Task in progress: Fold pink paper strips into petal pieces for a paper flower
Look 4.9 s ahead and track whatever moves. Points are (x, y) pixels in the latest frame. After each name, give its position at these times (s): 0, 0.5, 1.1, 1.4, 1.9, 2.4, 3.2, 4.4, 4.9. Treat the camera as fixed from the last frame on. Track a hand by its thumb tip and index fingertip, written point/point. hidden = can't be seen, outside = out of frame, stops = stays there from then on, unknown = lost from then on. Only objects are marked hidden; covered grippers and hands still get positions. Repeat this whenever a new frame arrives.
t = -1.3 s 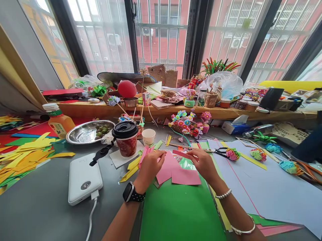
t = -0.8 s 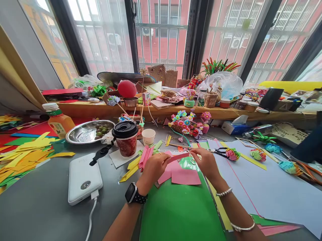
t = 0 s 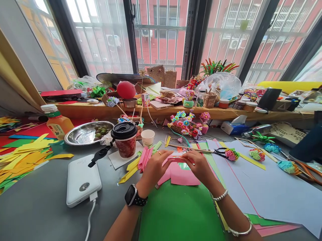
pink paper strip: (177, 160) (178, 153) (185, 157) (181, 162) (182, 163) (181, 165) (178, 169) (176, 170) (179, 177)
left hand: (171, 159)/(174, 155) (171, 158)/(173, 157) (182, 164)/(184, 163) (187, 169)/(185, 161) (183, 166)/(185, 158) (182, 162)/(184, 162) (175, 156)/(177, 163) unknown
right hand: (184, 158)/(181, 160) (193, 149)/(192, 150) (189, 153)/(183, 149) (180, 159)/(178, 156) (185, 153)/(183, 149) (186, 155)/(184, 151) (183, 162)/(177, 152) (181, 162)/(174, 153) (182, 156)/(181, 160)

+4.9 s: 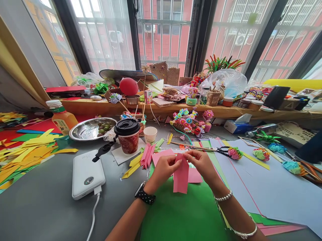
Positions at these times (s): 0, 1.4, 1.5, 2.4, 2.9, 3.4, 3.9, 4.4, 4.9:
pink paper strip: (181, 174) (173, 177) (173, 180) (167, 145) (174, 147) (174, 146) (180, 145) stops
left hand: (183, 160)/(184, 166) (181, 163)/(181, 169) (181, 166)/(181, 173) (173, 150)/(174, 152) (178, 154)/(178, 158) (172, 150)/(169, 147) (176, 154)/(169, 144) (179, 156)/(173, 146) (180, 160)/(173, 148)
right hand: (184, 154)/(182, 158) (180, 159)/(186, 169) (180, 161)/(185, 168) (179, 157)/(176, 164) (183, 153)/(185, 161) (183, 156)/(180, 149) (181, 160)/(177, 157) (182, 156)/(181, 158) (182, 156)/(180, 157)

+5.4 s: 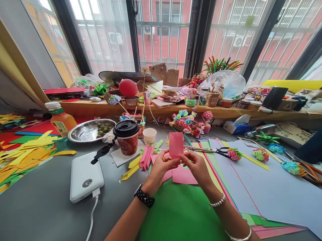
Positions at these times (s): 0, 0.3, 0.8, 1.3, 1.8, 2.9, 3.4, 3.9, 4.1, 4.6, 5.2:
pink paper strip: (176, 146) (176, 146) (176, 148) (175, 148) (174, 151) (166, 151) (172, 156) (179, 165) (180, 165) stops
left hand: (179, 159)/(172, 150) (180, 158)/(174, 152) (183, 162)/(176, 153) (180, 159)/(174, 151) (182, 162)/(177, 152) (177, 158)/(176, 163) (183, 164)/(183, 165) (187, 174)/(185, 162) (187, 173)/(185, 160) (181, 159)/(181, 165) (178, 156)/(174, 166)
right hand: (181, 156)/(181, 157) (182, 155)/(180, 159) (182, 155)/(181, 160) (181, 156)/(181, 163) (184, 154)/(184, 164) (179, 162)/(179, 167) (182, 162)/(184, 167) (183, 155)/(183, 156) (183, 156)/(182, 153) (183, 156)/(182, 153) (184, 160)/(177, 153)

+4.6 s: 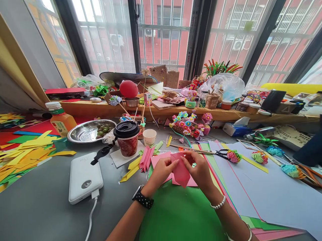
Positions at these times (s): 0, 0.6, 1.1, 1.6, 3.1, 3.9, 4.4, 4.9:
pink paper strip: (181, 169) (179, 168) (177, 168) (177, 170) (175, 176) (173, 172) (180, 150) (173, 149)
left hand: (181, 161)/(181, 167) (178, 157)/(175, 167) (176, 155)/(172, 166) (180, 159)/(180, 166) (181, 164)/(178, 172) (180, 163)/(181, 170) (172, 153)/(167, 146) (176, 156)/(177, 158)
right hand: (183, 157)/(182, 154) (184, 161)/(177, 155) (184, 163)/(175, 153) (186, 157)/(179, 152) (181, 158)/(182, 166) (180, 166)/(182, 170) (187, 153)/(189, 157) (179, 161)/(175, 165)

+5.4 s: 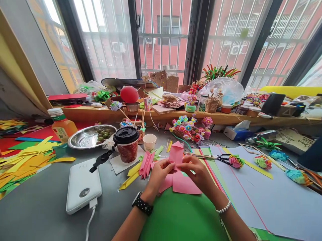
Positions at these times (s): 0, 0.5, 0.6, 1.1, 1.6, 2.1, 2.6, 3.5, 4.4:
pink paper strip: (176, 155) (178, 156) (178, 156) (176, 157) (175, 156) (176, 157) (186, 158) (188, 156) (179, 166)
left hand: (177, 164)/(177, 167) (180, 165)/(175, 157) (181, 166)/(175, 157) (183, 170)/(176, 157) (183, 168)/(175, 158) (183, 169)/(175, 159) (183, 171)/(176, 160) (182, 171)/(179, 166) (175, 165)/(175, 166)
right hand: (182, 169)/(176, 167) (183, 164)/(181, 167) (183, 164)/(182, 167) (182, 164)/(181, 167) (181, 165)/(179, 170) (179, 166)/(179, 170) (181, 164)/(181, 168) (184, 163)/(185, 169) (187, 162)/(185, 161)

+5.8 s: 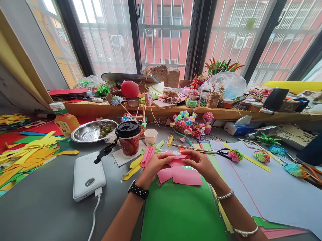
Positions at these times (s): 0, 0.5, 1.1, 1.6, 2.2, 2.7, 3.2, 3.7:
left hand: (175, 158)/(177, 156) (177, 160)/(179, 158) (178, 158)/(178, 159) (177, 158)/(178, 160) (175, 155)/(175, 157) (178, 160)/(179, 161) (174, 154)/(174, 153) (175, 156)/(171, 148)

